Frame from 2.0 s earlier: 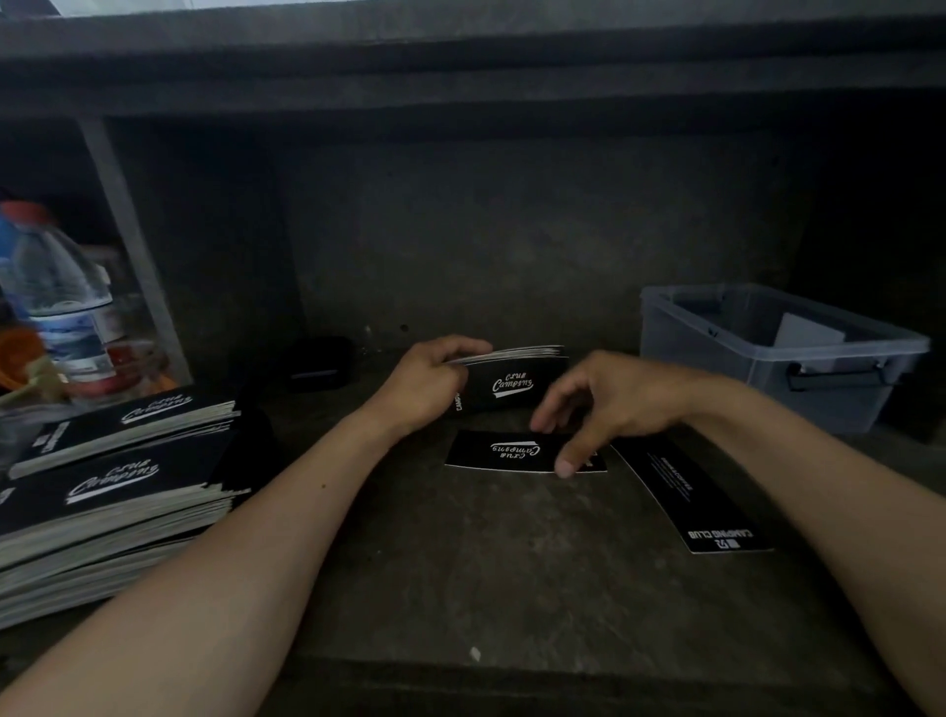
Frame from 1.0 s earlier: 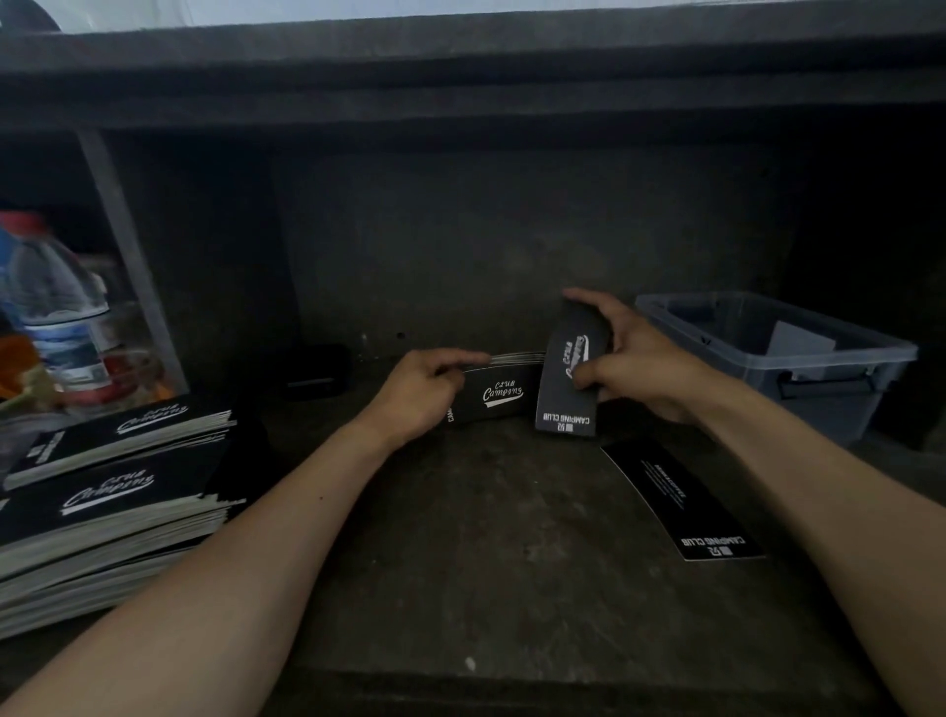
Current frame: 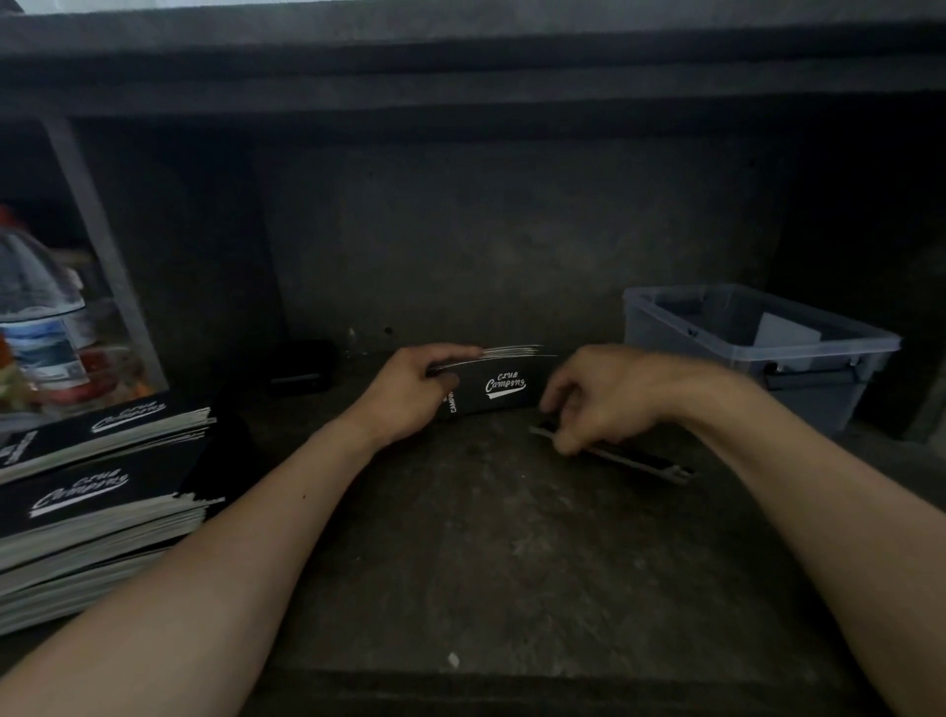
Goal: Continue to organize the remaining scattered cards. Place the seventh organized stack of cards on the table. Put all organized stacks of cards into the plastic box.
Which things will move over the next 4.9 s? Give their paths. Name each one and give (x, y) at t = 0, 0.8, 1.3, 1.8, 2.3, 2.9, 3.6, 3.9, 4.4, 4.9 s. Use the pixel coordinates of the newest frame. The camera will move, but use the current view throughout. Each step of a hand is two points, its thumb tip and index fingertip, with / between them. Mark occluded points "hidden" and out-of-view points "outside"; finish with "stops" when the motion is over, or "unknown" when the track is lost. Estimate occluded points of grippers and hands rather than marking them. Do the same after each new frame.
small stack of black cards: (503, 380) (494, 378) (482, 378) (229, 364) outside outside outside outside outside outside
clear plastic box: (757, 356) (757, 356) (757, 356) (757, 356) (757, 356) (753, 365) (594, 497) (566, 485) stops
left hand: (450, 377)/(478, 352) (461, 389)/(467, 345) (453, 384)/(456, 350) (221, 304)/(238, 276) outside (526, 370)/(529, 324) (397, 503)/(404, 368) outside outside outside
right hand: (560, 451)/(539, 411) (510, 386)/(524, 330) (512, 390)/(510, 334) (358, 304)/(386, 287) (100, 404)/(194, 428) (722, 366)/(739, 381) (638, 368)/(650, 387) (223, 326)/(225, 292) (119, 546)/(112, 451) (122, 540)/(135, 448)

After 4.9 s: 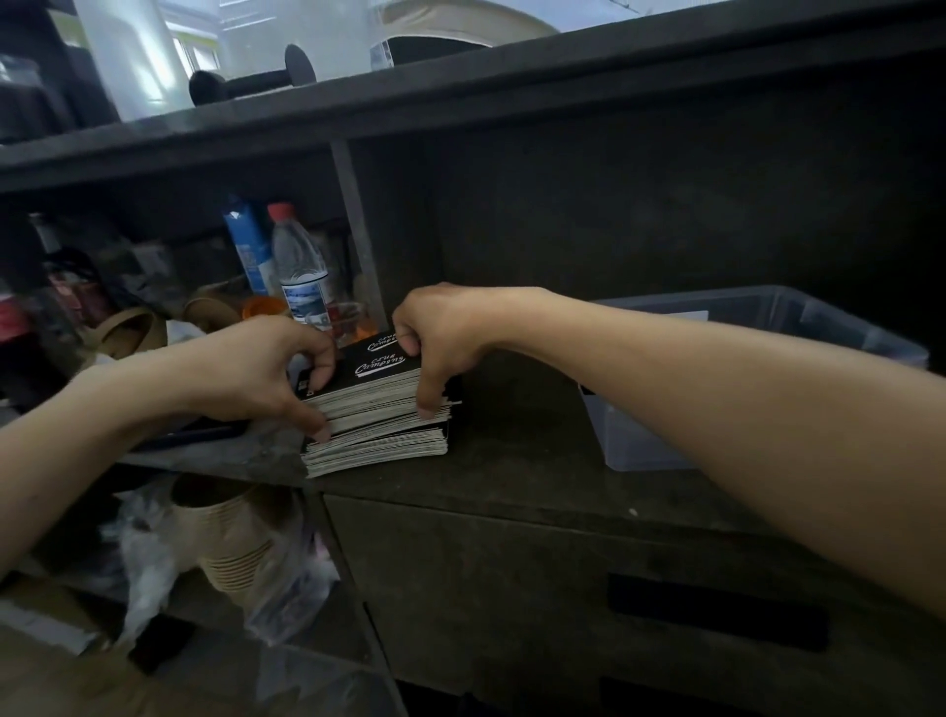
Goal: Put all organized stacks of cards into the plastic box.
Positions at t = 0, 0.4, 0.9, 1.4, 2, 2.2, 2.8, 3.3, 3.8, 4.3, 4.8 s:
small stack of black cards: (370, 383) (398, 343) (697, 321) (676, 381) stops
thick stack of black cards: (378, 442) (378, 442) (378, 442) (378, 442) (378, 442) (379, 425) (382, 432) (386, 440) (387, 449) (579, 256) (684, 330)
left hand: (332, 433)/(316, 386) (360, 397)/(328, 347) (638, 354)/(626, 317) (618, 379)/(636, 300) (466, 318)/(451, 306) (380, 396)/(347, 381) (328, 482)/(310, 424) (366, 496)/(343, 431) (359, 502)/(350, 435) (527, 314)/(507, 234) (633, 362)/(630, 318)
right hand: (419, 413)/(412, 361) (455, 368)/(457, 312) (733, 349)/(727, 311) (735, 424)/(730, 381) (572, 271)/(596, 261) (445, 404)/(455, 365) (439, 465)/(444, 395) (443, 470)/(433, 407) (444, 483)/(431, 414) (634, 296)/(617, 224) (722, 362)/(720, 312)

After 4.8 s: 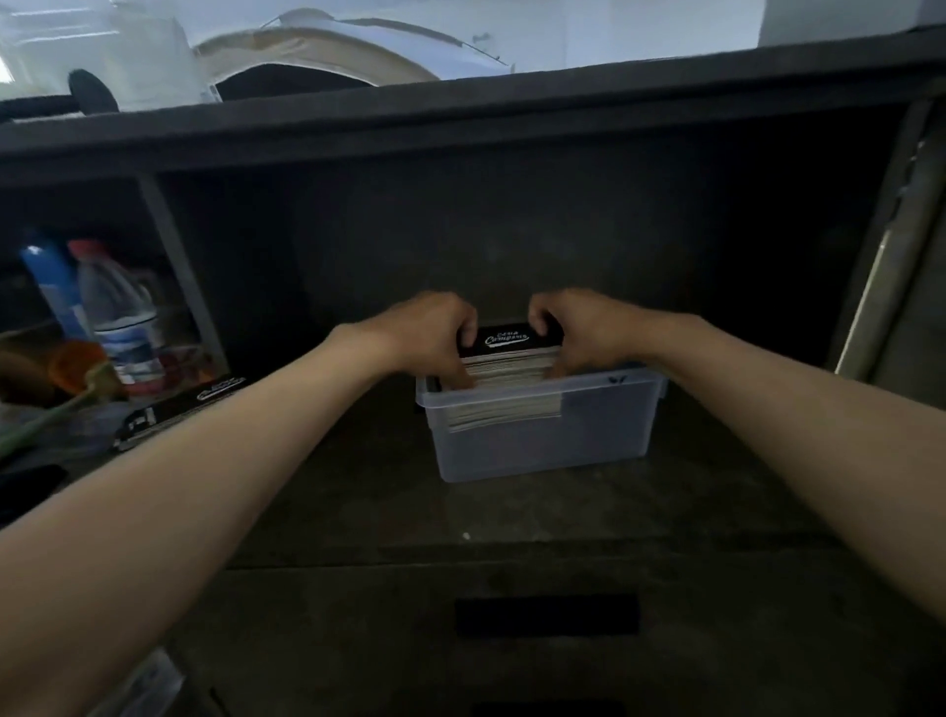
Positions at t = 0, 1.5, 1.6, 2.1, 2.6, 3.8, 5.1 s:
uneven stack of black cards: (180, 408) (190, 434) (190, 432) (197, 414) (416, 291) (498, 439) (498, 439)
thin stack of black cards: hidden hidden hidden (253, 446) (253, 446) (253, 446) (224, 443)
left hand: (474, 388)/(467, 347) (201, 445)/(182, 399) (188, 465)/(170, 421) (174, 454)/(160, 408) (395, 326)/(381, 277) (475, 380)/(470, 375) (183, 451)/(214, 411)
right hand: (547, 381)/(541, 337) (260, 435)/(260, 377) (250, 443)/(248, 389) (250, 434)/(242, 384) (482, 310)/(473, 255) (548, 390)/(559, 410) (217, 474)/(220, 424)

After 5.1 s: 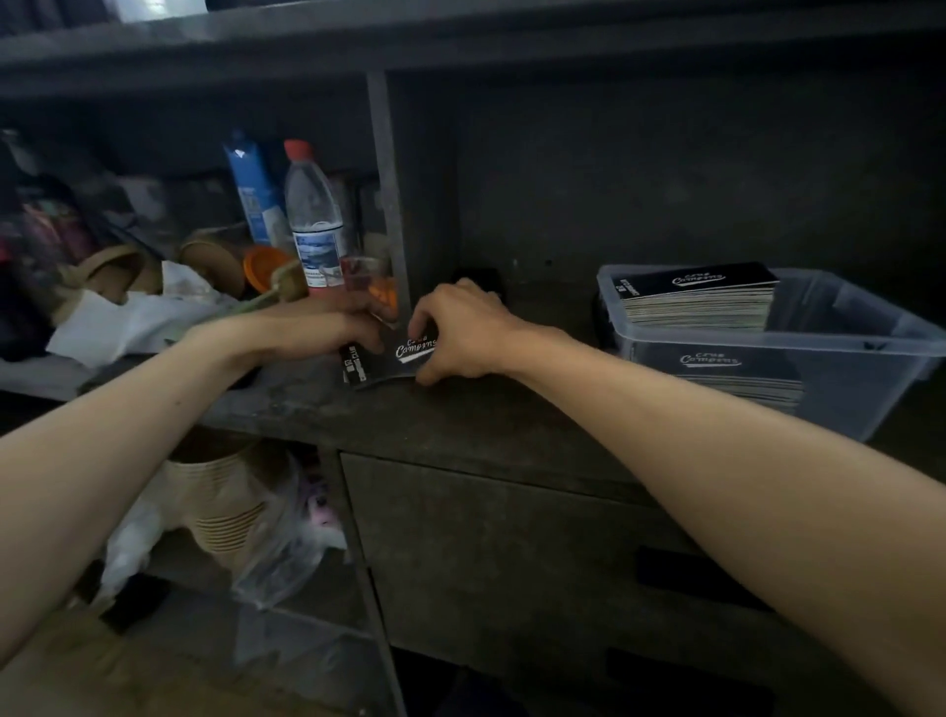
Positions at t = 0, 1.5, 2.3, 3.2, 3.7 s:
thin stack of black cards: (396, 355) (721, 301) (712, 347) stops
left hand: (387, 351)/(402, 320) (689, 315)/(696, 285) (672, 301)/(676, 293) (667, 293)/(681, 257) (750, 284)/(709, 280)
right hand: (409, 379)/(409, 333) (799, 328)/(778, 293) (762, 281)/(764, 276) (772, 278)/(784, 247) (843, 258)/(828, 266)

